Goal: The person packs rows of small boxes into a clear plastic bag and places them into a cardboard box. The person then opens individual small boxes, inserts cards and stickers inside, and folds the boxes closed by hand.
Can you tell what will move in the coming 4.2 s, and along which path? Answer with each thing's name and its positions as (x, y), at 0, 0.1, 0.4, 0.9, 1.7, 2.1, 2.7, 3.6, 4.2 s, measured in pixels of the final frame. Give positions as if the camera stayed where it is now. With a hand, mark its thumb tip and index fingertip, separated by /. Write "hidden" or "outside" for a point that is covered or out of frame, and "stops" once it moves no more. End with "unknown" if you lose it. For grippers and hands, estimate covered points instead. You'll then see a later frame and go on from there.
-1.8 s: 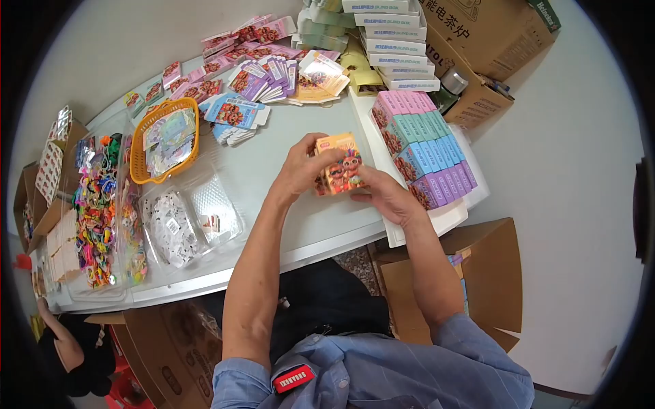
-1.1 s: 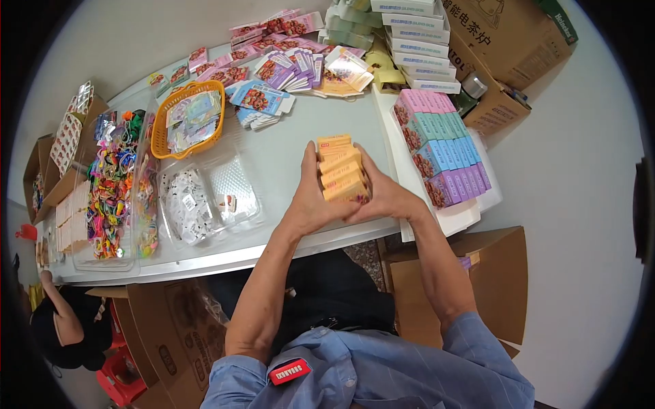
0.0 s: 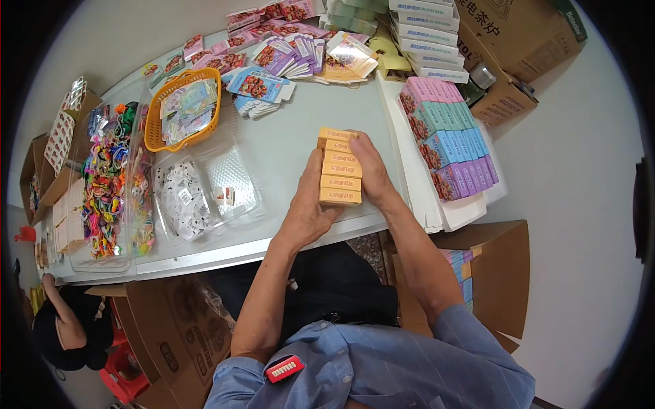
stack of small orange boxes: (341, 168) (341, 165) (337, 164) (335, 165) (495, 229) (482, 216) (480, 214) (475, 203) (478, 203)
left hand: (348, 208)/(324, 148) (345, 206)/(324, 150) (340, 207)/(336, 150) (315, 201)/(311, 166) (481, 267)/(498, 239) (475, 250)/(490, 225) (479, 250)/(491, 215) (483, 227)/(485, 207) (479, 235)/(482, 211)
right hand: (353, 137)/(343, 138) (354, 137)/(341, 137) (352, 129)/(341, 134) (350, 132)/(345, 137) (526, 243)/(518, 223) (513, 225)/(503, 211) (516, 212)/(505, 203) (501, 191)/(508, 181) (507, 178)/(492, 178)

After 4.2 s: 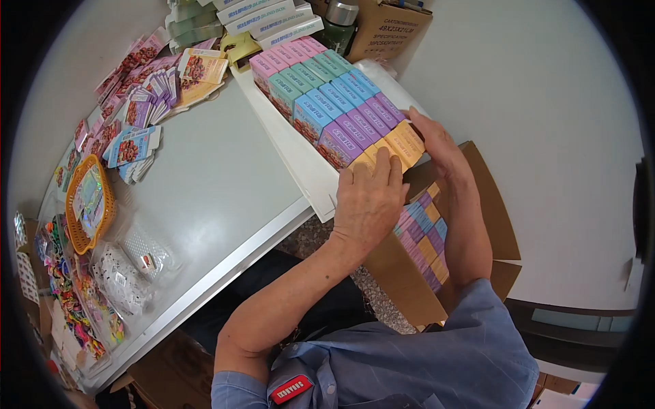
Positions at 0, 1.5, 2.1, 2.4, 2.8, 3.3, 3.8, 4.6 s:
stack of small orange boxes: (391, 151) (385, 160) (393, 187) (394, 248) (241, 246) (234, 244) stops
display tray of pastel boxes: (334, 107) (333, 107) (342, 117) (345, 154) (190, 180) stops
clear plastic bag: (387, 84) (387, 84) (387, 84) (387, 84) (387, 84) (387, 84) (367, 94) outside
left hand: (399, 191)/(390, 162) (323, 126)/(301, 112) (331, 131)/(301, 122) (328, 196)/(294, 166) (174, 215)/(170, 186) (176, 213)/(172, 189) (176, 214)/(171, 191) (164, 245)/(116, 231)
right hand: (412, 109)/(397, 115) (365, 70)/(350, 88) (380, 95)/(358, 104) (387, 132)/(362, 140) (204, 159)/(195, 168) (375, 96)/(388, 79) (389, 83)/(388, 83) outside

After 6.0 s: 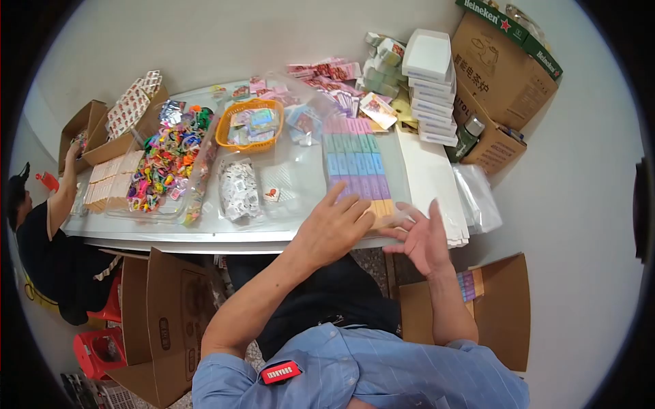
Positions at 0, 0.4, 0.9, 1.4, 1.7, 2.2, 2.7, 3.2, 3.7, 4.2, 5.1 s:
stack of small orange boxes: (377, 212) (377, 212) (377, 212) (377, 212) (377, 212) (377, 212) (377, 212) (377, 212) (365, 217) (370, 291) (463, 336)
display tray of pastel boxes: (355, 166) (355, 166) (355, 166) (355, 166) (355, 166) (355, 166) (355, 166) (355, 166) (355, 168) (368, 223) (466, 256)
clear plastic bag: (327, 164) (333, 195) (328, 211) (328, 210) (327, 208) (325, 211) (329, 218) (329, 211) (339, 169) (340, 215) (356, 215)
left hand: (360, 226)/(366, 218) (357, 269)/(356, 255) (322, 259)/(324, 248) (298, 252)/(304, 248) (292, 253)/(297, 252) (289, 250)/(292, 253) (292, 245)/(272, 231) (270, 214)/(276, 204) (315, 177)/(322, 163) (326, 234)/(328, 220) (320, 210)/(324, 208)
right hand: (426, 204)/(397, 203) (377, 253)/(366, 253) (383, 256)/(373, 255) (382, 264)/(372, 271) (383, 269)/(374, 276) (387, 276)/(377, 280) (377, 283)/(368, 285) (437, 239)/(407, 240) (383, 152)/(366, 162) (389, 216)/(382, 210) (503, 258)/(483, 243)

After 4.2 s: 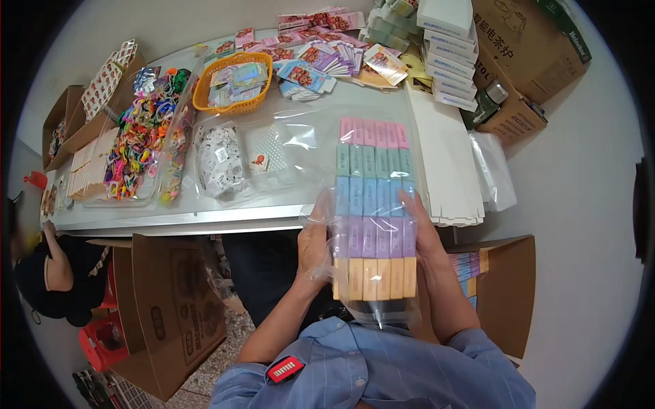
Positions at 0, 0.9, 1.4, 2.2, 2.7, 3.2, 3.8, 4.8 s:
stack of small orange boxes: (375, 278) (472, 332) (459, 359) (440, 332) (425, 325) (389, 307) (358, 311) (353, 311)
display tray of pastel boxes: (375, 198) (485, 245) (457, 273) (382, 263) (394, 253) (383, 238) (358, 242) (363, 241)
clear plastic bag: (343, 199) (363, 192) (366, 197) (391, 130) (378, 128) (371, 127) (366, 127) (357, 123)
left hand: (324, 214)/(326, 194) (317, 184)/(321, 178) (353, 196)/(373, 179) (369, 128)/(361, 124) (353, 126)/(346, 122) (353, 132)/(351, 130) (334, 125)/(334, 128) (350, 134)/(341, 117)
right hand: (402, 192)/(391, 183) (526, 254)/(505, 232) (499, 261)/(476, 245) (439, 251)/(401, 214) (433, 243)/(407, 229) (413, 238)/(401, 216) (383, 241)/(376, 218) (369, 122)/(367, 114)

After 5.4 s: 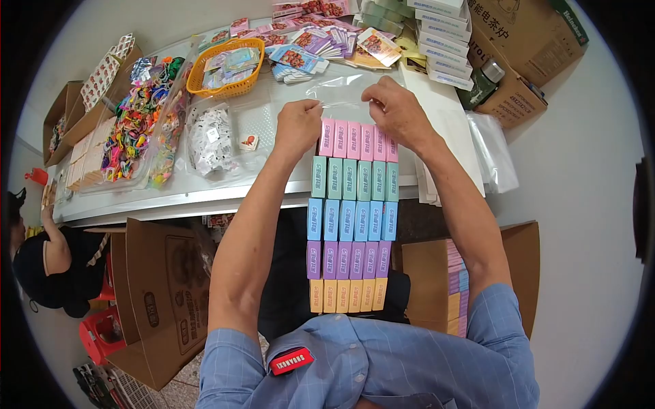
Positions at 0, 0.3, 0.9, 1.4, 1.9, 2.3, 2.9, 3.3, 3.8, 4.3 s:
clear plastic bag: (348, 98) (357, 96) (361, 94) (361, 96) (362, 97) (363, 98) (364, 104) (362, 105) (361, 109) (359, 111)
left hand: (321, 109)/(322, 112) (320, 112)/(320, 111) (325, 119)/(323, 111) (321, 126)/(319, 122) (332, 114)/(330, 122) (330, 116)/(328, 111) (320, 139)/(314, 128) (320, 144)/(319, 137) (315, 162)/(315, 163) (310, 163)/(316, 159)
right hand: (375, 102)/(368, 98) (393, 106)/(389, 101) (397, 136)/(398, 126) (396, 138)/(394, 133) (404, 124)/(395, 126) (408, 134)/(406, 128) (395, 147)/(398, 138) (391, 163)/(395, 153) (396, 153)/(394, 148) (399, 152)/(393, 149)

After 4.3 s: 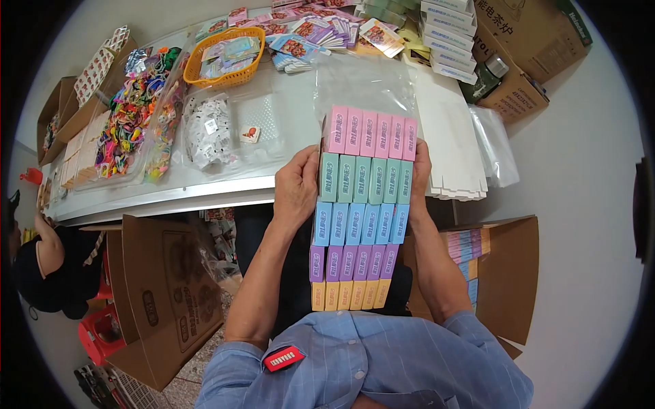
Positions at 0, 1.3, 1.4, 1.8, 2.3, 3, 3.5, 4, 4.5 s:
stack of small orange boxes: (351, 296) (350, 291) (350, 291) (350, 291) (350, 291) (351, 297) (425, 43) outside outside
display tray of pastel boxes: (361, 219) (352, 216) (352, 216) (352, 216) (352, 216) (361, 223) (398, 90) (372, 48) (357, 27)
clear plastic bag: (365, 102) (353, 144) (352, 147) (350, 175) (354, 203) (360, 218) (411, 98) (392, 16) outside
left hand: (315, 155)/(321, 151) (310, 185)/(303, 179) (307, 196)/(303, 186) (304, 249)/(301, 237) (308, 294)/(307, 286) (306, 315)/(308, 307) outside/(297, 12) outside outside/(485, 12)
right hand: (406, 145)/(399, 141) (399, 186)/(402, 179) (399, 192)/(400, 189) (398, 238)/(395, 238) (387, 291)/(389, 289) (382, 311)/(383, 308) (511, 55)/(507, 65) outside outside

